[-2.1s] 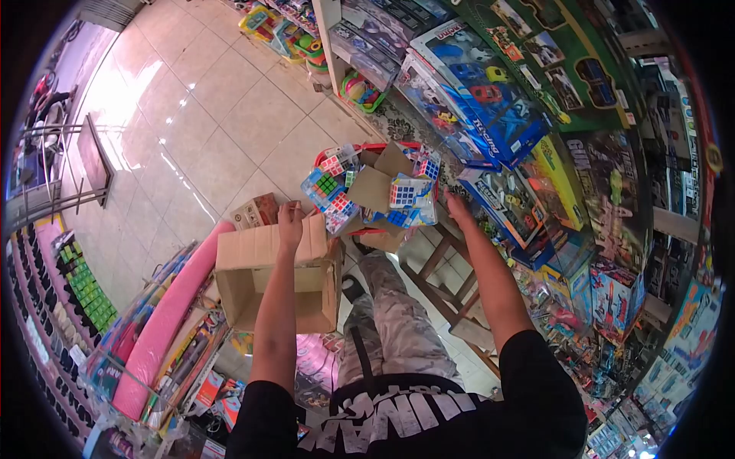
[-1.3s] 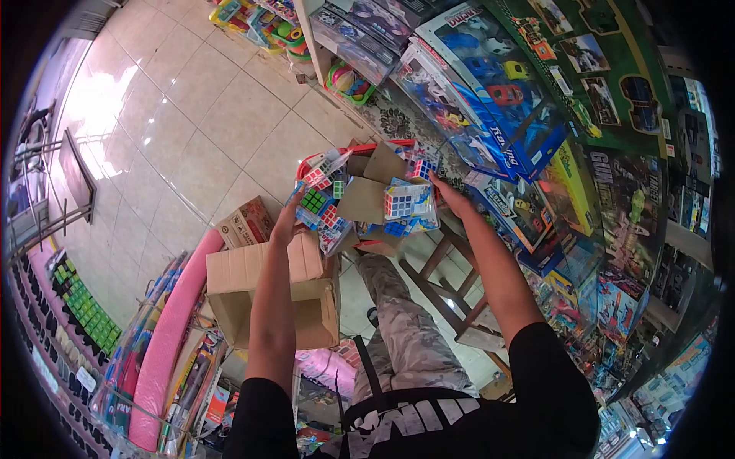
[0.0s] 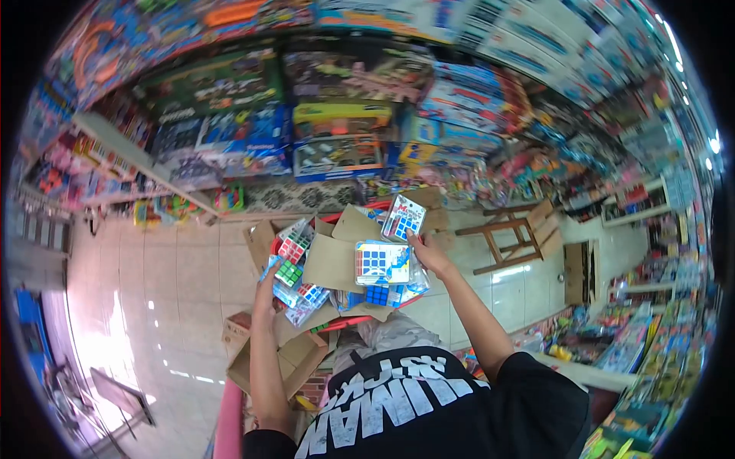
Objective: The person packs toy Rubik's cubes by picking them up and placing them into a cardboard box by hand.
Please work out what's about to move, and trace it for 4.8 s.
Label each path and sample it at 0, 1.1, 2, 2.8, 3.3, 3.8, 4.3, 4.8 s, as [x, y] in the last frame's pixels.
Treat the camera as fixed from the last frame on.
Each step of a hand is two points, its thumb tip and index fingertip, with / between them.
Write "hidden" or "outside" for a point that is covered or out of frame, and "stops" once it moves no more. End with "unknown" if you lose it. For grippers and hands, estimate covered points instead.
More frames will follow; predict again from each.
large open cardboard box: [279, 361] [279, 361] [279, 361] [274, 351] [276, 355] [257, 344] [251, 248] [363, 162]
red basket of puzzle cubes: [348, 266] [446, 224] stops
white and blue cube pack: [382, 263] [472, 231] [484, 225] [479, 236] stops
white Magic cube pack: [403, 218] [496, 212] stops
left hand: [279, 264]/[284, 265] [406, 188]/[388, 194] [332, 269]/[338, 279] [303, 368]/[296, 374] [304, 382]/[299, 385] [278, 373]/[275, 377] [215, 328]/[206, 328] [244, 270]/[223, 249]
right hand: [409, 231]/[414, 239] [503, 221]/[499, 233] [513, 249]/[503, 247] [356, 328]/[361, 324] [319, 341]/[322, 327] [316, 329]/[318, 325] [356, 278]/[354, 266] [490, 259]/[491, 242]

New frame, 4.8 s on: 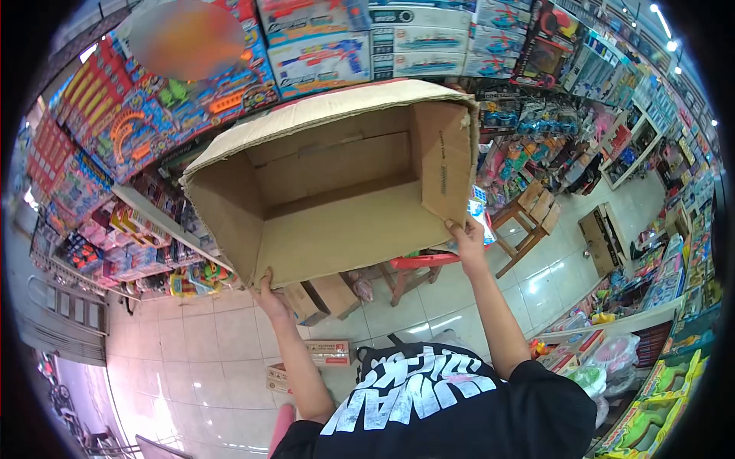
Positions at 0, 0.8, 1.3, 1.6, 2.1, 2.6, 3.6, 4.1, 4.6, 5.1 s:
large open cardboard box: [333, 184] [540, 178] [573, 211] [560, 204] [560, 193] [557, 183] [561, 180] [576, 173] [558, 182] [577, 181]
left hand: [266, 274]/[250, 265] [502, 207]/[475, 187] [537, 203]/[528, 188] [530, 199]/[522, 192] [533, 180]/[527, 178] [546, 187]/[539, 180] [574, 187]/[567, 187] [605, 182]/[603, 178] [550, 188]/[548, 177] [559, 198]/[555, 192]
right hand: [448, 224]/[446, 211] [599, 242]/[598, 236] [607, 263]/[606, 261] [594, 239]/[594, 239] [597, 214]/[597, 217] [590, 190]/[589, 189] [595, 183]/[592, 173] [602, 188]/[597, 186] stops

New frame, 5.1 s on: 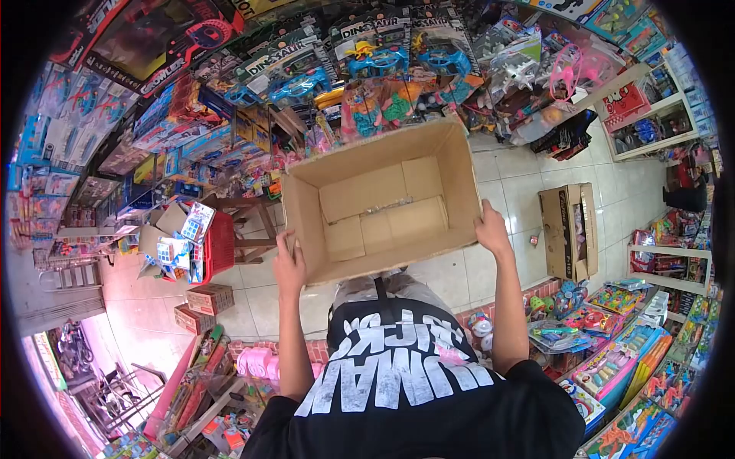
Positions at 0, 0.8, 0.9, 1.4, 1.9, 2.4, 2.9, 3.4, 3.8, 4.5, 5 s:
large open cardboard box: [381, 201] [377, 194] [372, 183] [367, 171] [376, 187] stops
left hand: [296, 242]/[289, 230] [291, 172]/[289, 161] [290, 168]/[289, 153] [281, 152]/[283, 144] [292, 246]/[300, 241] [336, 312]/[337, 316] [318, 301]/[318, 302] [293, 335]/[297, 336] [272, 349]/[277, 348] [149, 288]/[147, 285] [153, 256]/[155, 248]
right hand: [479, 217]/[480, 208] [455, 125]/[461, 126] [456, 122]/[464, 124] [463, 132]/[468, 108] [464, 220]/[462, 216] [441, 285]/[439, 282] [439, 273]/[440, 272] [378, 286]/[379, 285] [352, 283]/[356, 282] [251, 220]/[250, 215] [162, 263]/[161, 242]

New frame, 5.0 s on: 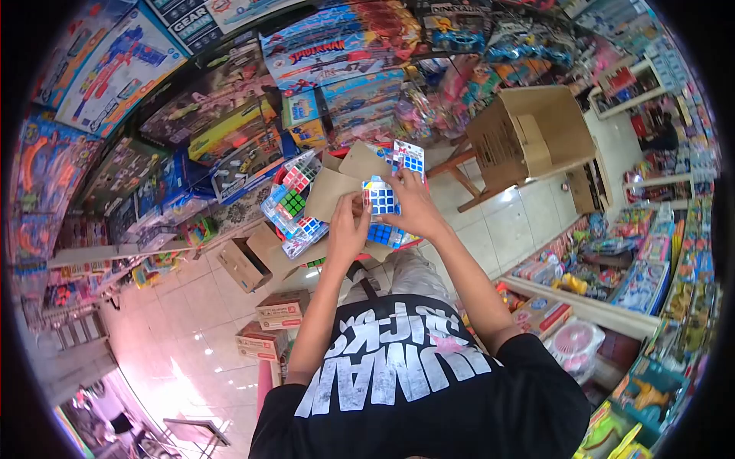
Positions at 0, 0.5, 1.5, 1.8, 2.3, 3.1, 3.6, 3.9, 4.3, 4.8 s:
white and blue cube pack: [382, 197] [375, 222] [355, 209] [394, 212] [457, 191] [528, 168] [531, 124] [492, 142] [469, 182] [486, 176]
blue Magic cube pack: hidden [380, 204] [428, 219] [436, 226] [530, 229] [572, 181] [570, 130] [532, 133] [511, 161] [506, 162]
left hand: [368, 207]/[363, 198] [348, 215]/[354, 205] [347, 231]/[339, 215] [398, 232]/[386, 211] [524, 245]/[510, 224] [549, 174]/[534, 167] [551, 126]/[537, 120] [505, 141]/[497, 140] [484, 180]/[472, 180] [501, 173]/[490, 144]
right hand: [384, 216]/[387, 182] [380, 243]/[382, 198] [450, 219]/[450, 215] [464, 223]/[457, 219] [546, 236]/[541, 236] [576, 197]/[572, 185] [566, 138]/[573, 135] [528, 134]/[532, 127] [512, 163]/[514, 157] [510, 167]/[514, 159]

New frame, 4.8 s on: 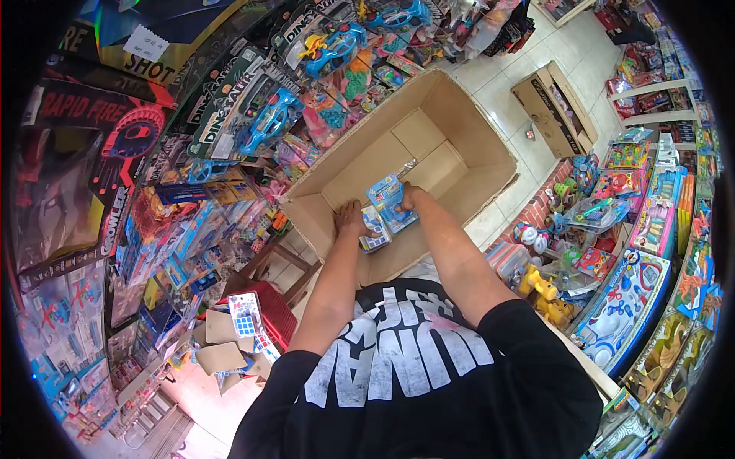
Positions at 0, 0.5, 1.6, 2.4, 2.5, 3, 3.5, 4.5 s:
left hand: [375, 238]/[357, 198] [378, 227]/[360, 201] [346, 334]/[346, 336] [336, 370]/[334, 370] [326, 370]/[328, 371] [240, 383]/[242, 377] [215, 384]/[208, 377] [236, 396]/[219, 376]
right hand: [396, 212]/[407, 187] [399, 208]/[400, 199] [435, 312]/[433, 311] [416, 316]/[419, 315] [403, 320]/[404, 317] [277, 365]/[270, 361] [241, 359]/[245, 346] [250, 389]/[251, 383]

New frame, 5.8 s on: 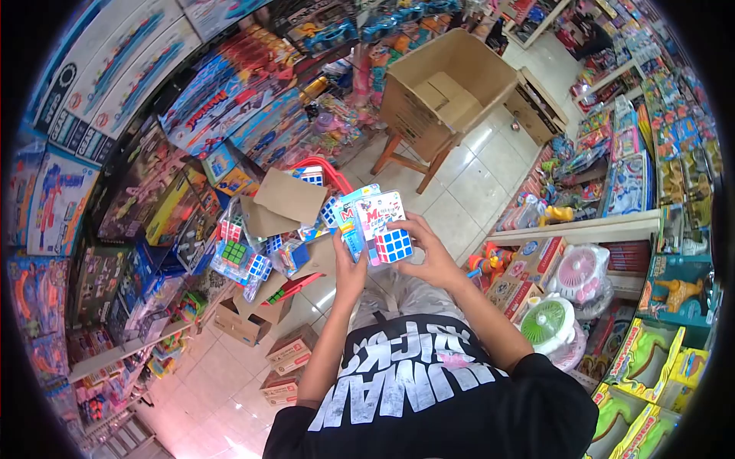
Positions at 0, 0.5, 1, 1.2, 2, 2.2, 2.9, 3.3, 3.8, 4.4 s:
blue Magic cube pack: [354, 220] [433, 186] [479, 145] [472, 107] [435, 103] [441, 115] [441, 117] stops
white Magic cube pack: [385, 227] [486, 185] [508, 149] [500, 114] [459, 85] [456, 97] [455, 103] stops
left hand: [366, 246]/[341, 227] [442, 201]/[420, 195] [496, 166]/[470, 147] [488, 126]/[463, 108] [445, 100]/[440, 103] [450, 112]/[436, 119] [458, 121]/[444, 120] [434, 47]/[428, 54] [368, 202]/[367, 213] [405, 209]/[402, 213]
right hand: [398, 267]/[394, 226] [488, 205]/[493, 174] [508, 164]/[516, 143] [499, 127]/[508, 112] [460, 93]/[469, 85] [459, 105]/[465, 101] [462, 110]/[463, 106] [484, 60]/[485, 56] [474, 196]/[478, 194] [480, 232]/[477, 232]

